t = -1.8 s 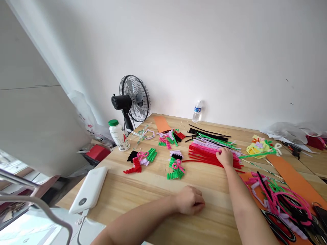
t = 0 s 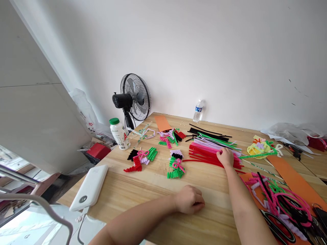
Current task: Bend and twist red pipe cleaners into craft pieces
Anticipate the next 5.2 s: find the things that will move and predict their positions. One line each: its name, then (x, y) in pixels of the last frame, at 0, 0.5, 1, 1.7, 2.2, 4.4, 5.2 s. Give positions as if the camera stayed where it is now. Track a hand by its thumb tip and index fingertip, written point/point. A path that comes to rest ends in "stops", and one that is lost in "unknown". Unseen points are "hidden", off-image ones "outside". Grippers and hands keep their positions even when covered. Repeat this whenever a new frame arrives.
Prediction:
bunch of red pipe cleaners: (203, 161) (203, 161) (203, 161) (203, 161) (203, 161) (203, 161) (212, 163)
left hand: (203, 207)/(202, 208) (203, 207)/(202, 208) (202, 207)/(202, 208) (203, 207)/(202, 209) (203, 207)/(202, 207) outside/(225, 239) (198, 178)/(201, 179)
right hand: (220, 152)/(219, 153) (220, 152)/(219, 152) (220, 152)/(219, 152) (220, 152)/(219, 153) (220, 151)/(219, 151) (185, 238)/(188, 212) (218, 165)/(214, 164)

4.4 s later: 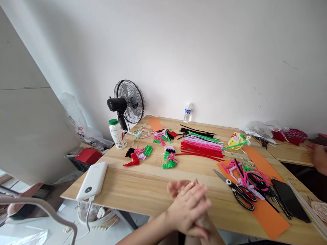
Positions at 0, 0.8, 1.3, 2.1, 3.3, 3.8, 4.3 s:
bunch of red pipe cleaners: (199, 154) (200, 155) (193, 159) (195, 173) (192, 171) (191, 172) (189, 182)
left hand: (203, 226)/(206, 199) (187, 163)/(190, 164) (189, 160)/(190, 159) (194, 166)/(193, 172) (191, 163)/(190, 166) (191, 163)/(189, 167) (190, 173)/(188, 176)
right hand: (178, 202)/(180, 184) (204, 155)/(201, 155) (193, 159)/(192, 159) (197, 156)/(197, 157) (192, 168)/(193, 169) (220, 201)/(225, 213) unknown

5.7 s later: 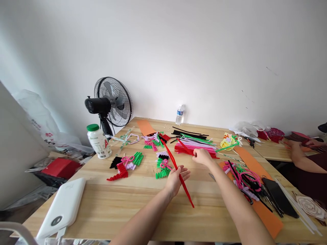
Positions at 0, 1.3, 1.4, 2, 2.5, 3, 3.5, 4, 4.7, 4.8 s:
bunch of red pipe cleaners: (178, 171) (183, 180) (183, 178) (187, 184) (180, 183) (178, 182) (179, 181) (180, 181) (183, 182) (183, 183)
left hand: (182, 166)/(182, 166) (185, 166)/(186, 167) (184, 165)/(186, 166) (192, 173)/(192, 173) (184, 166)/(183, 169) (181, 166)/(180, 170) (181, 169)/(181, 171) (183, 168)/(182, 172) (188, 172)/(187, 177) (188, 173)/(187, 177)
right hand: (194, 159)/(193, 158) (197, 141)/(195, 139) (197, 141)/(196, 138) (190, 168)/(191, 162) (188, 159)/(189, 153) (191, 155)/(193, 150) (190, 159)/(192, 153) (191, 146)/(193, 147) (188, 142)/(189, 139) (188, 142)/(189, 139)

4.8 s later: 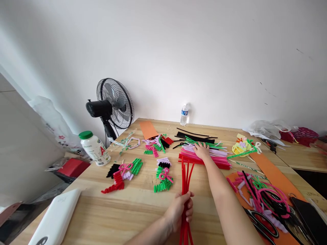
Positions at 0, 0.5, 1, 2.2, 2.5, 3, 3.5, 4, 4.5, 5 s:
bunch of red pipe cleaners: (185, 203) (184, 202) (185, 202) (182, 201) (180, 201) (179, 200) (180, 201) (179, 198) (175, 187) (176, 189)
small pile of red pipe cleaners: (198, 161) (198, 161) (198, 161) (198, 161) (198, 161) (198, 168) (199, 170) (205, 169) stops
bunch of black pipe cleaners: (195, 137) (195, 137) (195, 137) (195, 137) (195, 137) (195, 137) (195, 137) (195, 137) (196, 137) (201, 126)
left hand: (191, 190)/(190, 194) (190, 190)/(189, 194) (190, 190)/(190, 193) (185, 190)/(186, 191) (182, 189)/(183, 188) (181, 188)/(182, 188) (182, 188)/(182, 189) (182, 188)/(182, 188) (180, 182)/(180, 185) (180, 181)/(179, 184)
right hand: (193, 146)/(195, 143) (195, 147)/(194, 145) (195, 147)/(194, 145) (202, 158)/(200, 154) (202, 157)/(200, 155) (200, 165)/(197, 163) (200, 165)/(199, 168) (200, 140)/(200, 140) (196, 136)/(197, 135) (201, 128)/(201, 129)

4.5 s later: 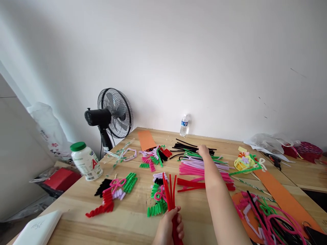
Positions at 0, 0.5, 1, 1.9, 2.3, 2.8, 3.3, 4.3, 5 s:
bunch of red pipe cleaners: (172, 211) (173, 214) (166, 215) (173, 231) (174, 232) (173, 232) (174, 232) (168, 223) (174, 232)
bunch of black pipe cleaners: (196, 149) (202, 138) (187, 216) outside outside outside outside (179, 231) (215, 224)
left hand: (178, 205)/(178, 208) (178, 203)/(177, 208) (176, 199)/(175, 197) (185, 216)/(183, 216) (185, 215)/(182, 219) (183, 212)/(186, 217) (186, 217)/(188, 211) (179, 203)/(180, 206) (182, 209)/(186, 203)
right hand: (196, 149)/(197, 147) (201, 141)/(201, 141) (186, 210)/(187, 211) (189, 234)/(190, 235) (189, 235)/(189, 235) (190, 233)/(188, 235) (191, 234)/(188, 234) (208, 155)/(206, 151) (210, 215)/(205, 204)

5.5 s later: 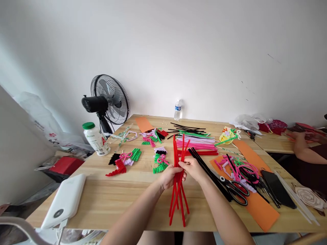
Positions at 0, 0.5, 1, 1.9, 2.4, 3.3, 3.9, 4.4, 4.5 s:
bunch of red pipe cleaners: (178, 177) (178, 184) (179, 186) (177, 187) (178, 189) (176, 190) stops
left hand: (185, 169)/(185, 169) (187, 176)/(185, 175) (188, 169)/(188, 175) (185, 169)/(184, 172) (184, 168)/(185, 175) (185, 170)/(188, 172) (184, 171)/(189, 174) (184, 165)/(185, 169) (184, 166)/(183, 170)
right hand: (179, 162)/(177, 166) (196, 152)/(192, 155) (186, 161)/(183, 158) (185, 166)/(177, 164) (187, 166)/(182, 163) (186, 161)/(186, 165) (187, 165)/(185, 164) (185, 164)/(185, 166) (184, 165)/(184, 168)

